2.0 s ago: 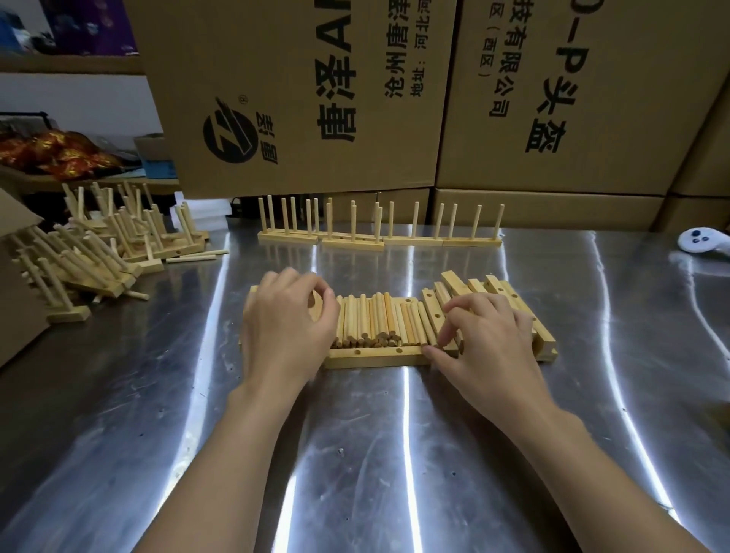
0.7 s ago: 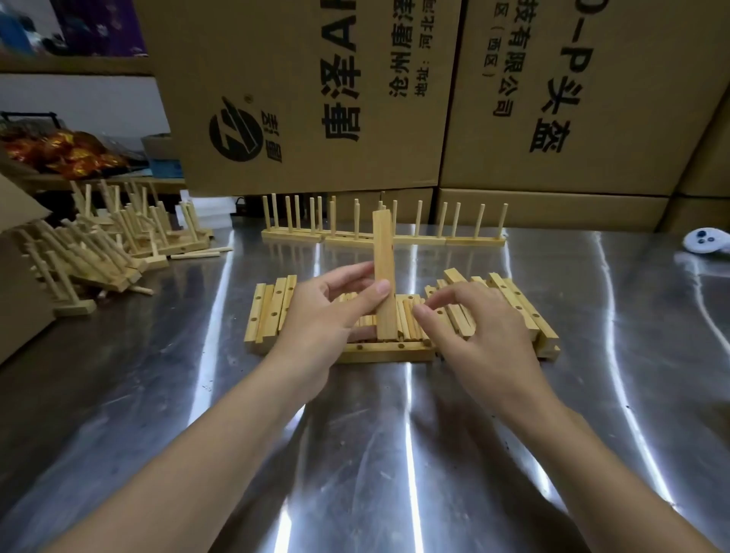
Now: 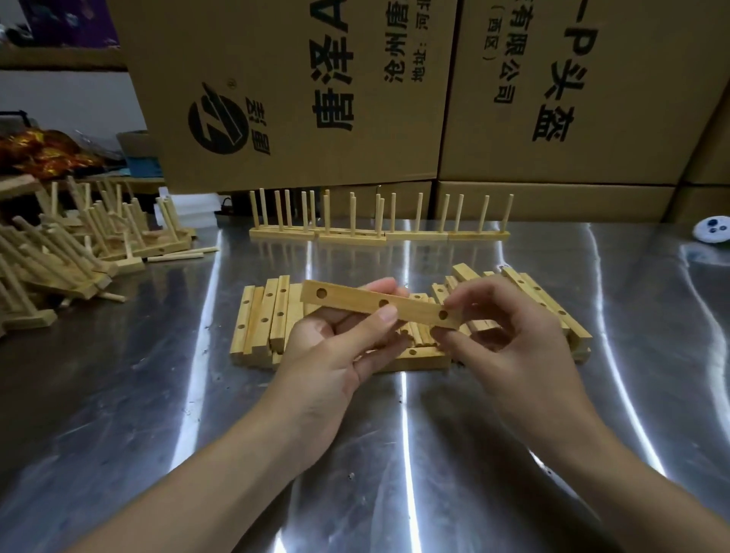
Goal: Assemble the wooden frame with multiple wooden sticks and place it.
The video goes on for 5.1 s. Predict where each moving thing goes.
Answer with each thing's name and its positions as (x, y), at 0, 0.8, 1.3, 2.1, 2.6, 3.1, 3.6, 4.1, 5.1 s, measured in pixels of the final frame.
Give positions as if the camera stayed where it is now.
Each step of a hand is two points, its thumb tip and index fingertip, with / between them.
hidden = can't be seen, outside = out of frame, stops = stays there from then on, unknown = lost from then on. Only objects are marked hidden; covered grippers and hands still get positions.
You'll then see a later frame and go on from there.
wooden bar with holes: (382, 304) (333, 317) (342, 321) (331, 316) (353, 327) (399, 356) (403, 357) (407, 335) (415, 323)
round wooden stick: hidden hidden (459, 295) (427, 295) (425, 333) (487, 293) (477, 307) (473, 312) (435, 319)
left hand: (390, 315)/(392, 286) (316, 300)/(360, 314) (327, 301)/(360, 318) (383, 304)/(378, 301) (410, 331)/(412, 328) (399, 318)/(446, 345) (405, 323)/(443, 355) (416, 333)/(425, 367) (416, 327)/(426, 271)
right hand: (435, 336)/(445, 312) (460, 345)/(462, 317) (489, 299)/(487, 293) (483, 300)/(472, 283) (432, 337)/(426, 326) (474, 300)/(468, 289) (476, 312)/(468, 310) (460, 312)/(455, 320) (441, 313)/(463, 365)

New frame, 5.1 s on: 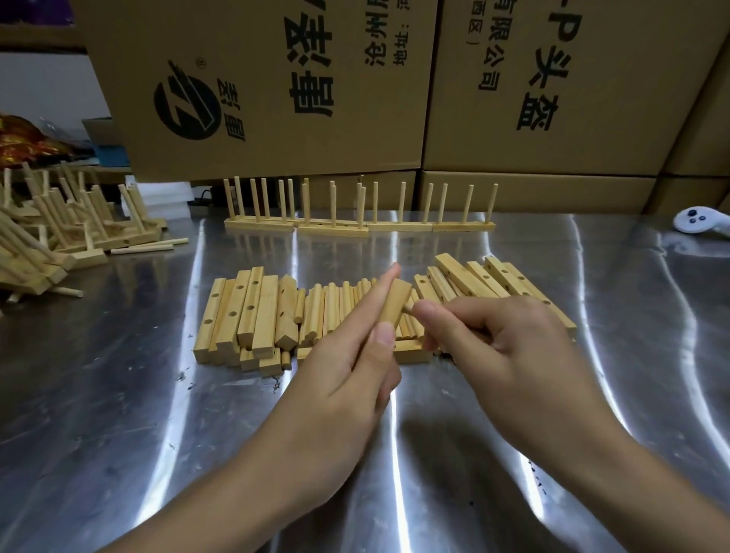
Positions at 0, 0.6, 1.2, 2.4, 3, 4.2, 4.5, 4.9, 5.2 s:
wooden bar with holes: (390, 314) (347, 297) (319, 339) (309, 328) (333, 341) (342, 338) (348, 301) (280, 309) (288, 318)
round wooden stick: (413, 309) (418, 293) (337, 241) (316, 233) (388, 258) (412, 277) (417, 284) (320, 232) (298, 233)
round wooden stick: hidden hidden hidden (383, 315) (418, 313) (398, 345) (362, 346) (335, 292) (310, 288)
left hand: (391, 318)/(402, 257) (350, 293)/(354, 233) (319, 292)/(337, 269) (366, 299)/(360, 298) (328, 285)/(372, 312) (336, 285)/(377, 321) (349, 291)/(375, 328) (255, 261)/(307, 281) (276, 275)/(309, 292)
right hand: (418, 303)/(443, 359) (485, 240)/(436, 275) (402, 337)/(425, 339) (382, 336)/(386, 331) (419, 319)/(420, 313) (364, 341)/(369, 358) (382, 339)/(382, 389) (407, 345)/(422, 297) (410, 354)/(420, 307)

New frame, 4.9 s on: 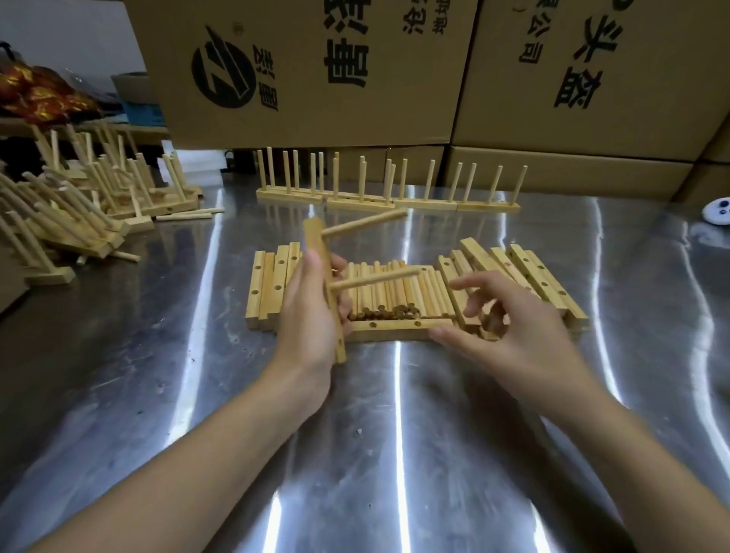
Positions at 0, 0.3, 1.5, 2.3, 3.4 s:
wooden bar with holes: (326, 290) (331, 297) (328, 296) (330, 293) (364, 296)
round wooden stick: (364, 222) (342, 220) (332, 216) (321, 203) (429, 246)
round wooden stick: (374, 277) (351, 271) (342, 267) (332, 254) (420, 308)
round wooden stick: hidden hidden hidden (411, 279) (369, 361)
left hand: (306, 246)/(350, 266) (321, 257)/(350, 274) (318, 257)/(350, 273) (322, 243)/(350, 270) (367, 250)/(389, 282)
right hand: (436, 328)/(450, 285) (434, 333)/(445, 291) (406, 301)/(395, 288) (429, 302)/(429, 283) (371, 358)/(387, 393)

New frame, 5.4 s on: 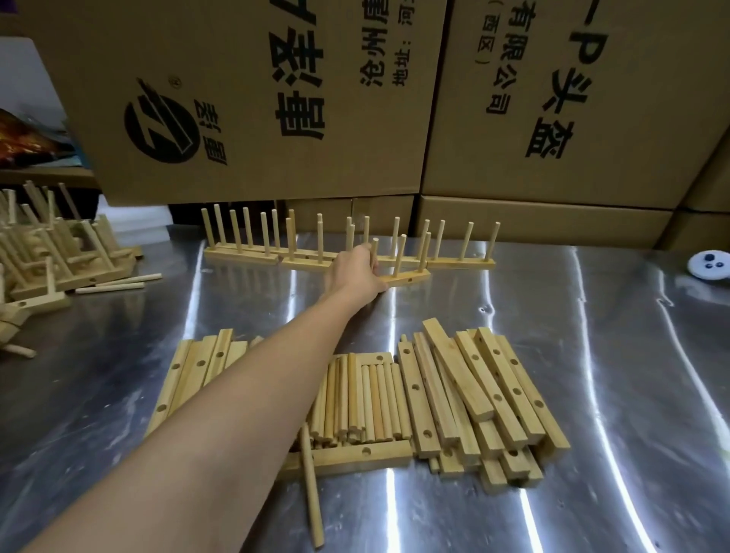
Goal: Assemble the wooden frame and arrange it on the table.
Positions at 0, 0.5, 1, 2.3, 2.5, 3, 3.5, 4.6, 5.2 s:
wooden bar with holes: (459, 368) (459, 368) (459, 368) (459, 368) (457, 368) (351, 411) (277, 423) (267, 449) (300, 464)
round wooden stick: (310, 485) (310, 485) (310, 485) (310, 485) (310, 485) (310, 485) (310, 485) (331, 460) (374, 425)

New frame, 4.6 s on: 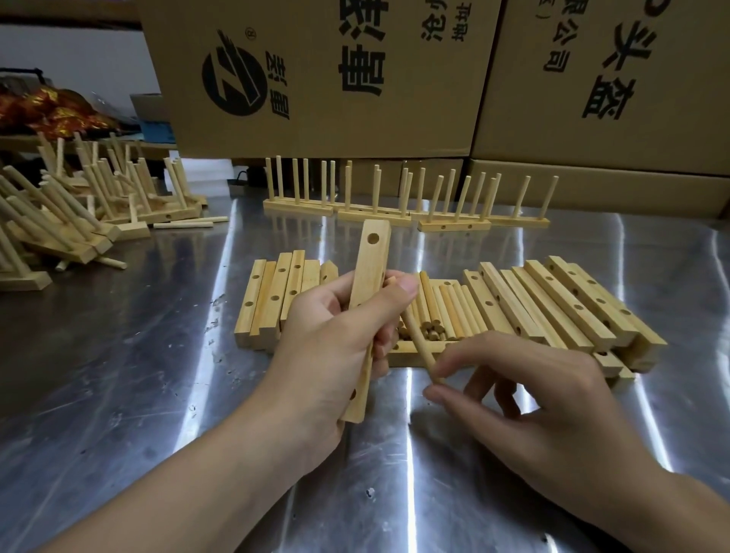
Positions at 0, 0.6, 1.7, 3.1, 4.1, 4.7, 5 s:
wooden bar with holes: (365, 317) (396, 333) (446, 299) (329, 298) (344, 319) (368, 332) (385, 338)
round wooden stick: (420, 342) (470, 299) (479, 306) (339, 185) (348, 206) (395, 218) (448, 237)
round wooden stick: hidden hidden hidden hidden (453, 283) (501, 286) (482, 342)
left hand: (415, 282)/(414, 298) (398, 263)/(453, 269) (449, 311)/(467, 259) (325, 242)/(351, 235) (395, 286)/(381, 259) (409, 269)/(423, 283) (395, 273)/(446, 283)
right hand: (429, 390)/(439, 371) (480, 338)/(471, 322) (509, 303)/(486, 355) (444, 332)/(432, 300) (511, 294)/(498, 278) (525, 274)/(497, 278) (455, 336)/(437, 325)

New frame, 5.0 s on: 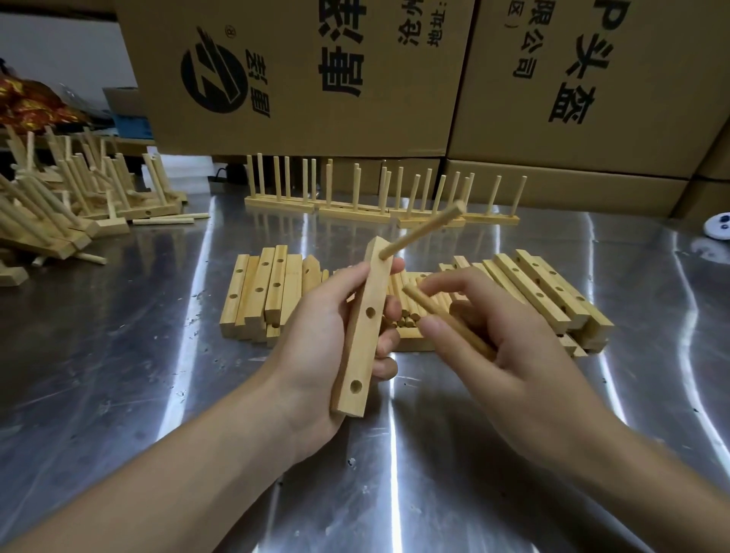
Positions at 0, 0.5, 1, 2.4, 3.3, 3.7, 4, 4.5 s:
wooden bar with holes: (365, 325) (373, 330) (379, 333) (391, 288) (289, 289) (267, 277) (272, 278) (276, 283)
round wooden stick: (422, 230) (454, 259) (464, 273) (456, 290) (282, 163) (238, 149) (250, 157) (252, 159)
round wooden stick: (449, 322) (438, 336) (439, 340) (405, 345) (284, 225) (249, 211) (262, 213) (261, 219)
left hand: (373, 263)/(419, 272) (386, 269)/(416, 289) (388, 264)/(424, 308) (393, 281)/(426, 285) (287, 245)/(308, 249) (259, 231)/(282, 232) (264, 232)/(284, 233) (265, 246)/(300, 240)
right hand: (426, 317)/(410, 308) (418, 337)/(409, 346) (414, 337)/(403, 342) (412, 338)/(417, 394) (441, 316)/(439, 316) (374, 311)/(371, 285) (365, 318)/(369, 287) (455, 258)/(443, 246)

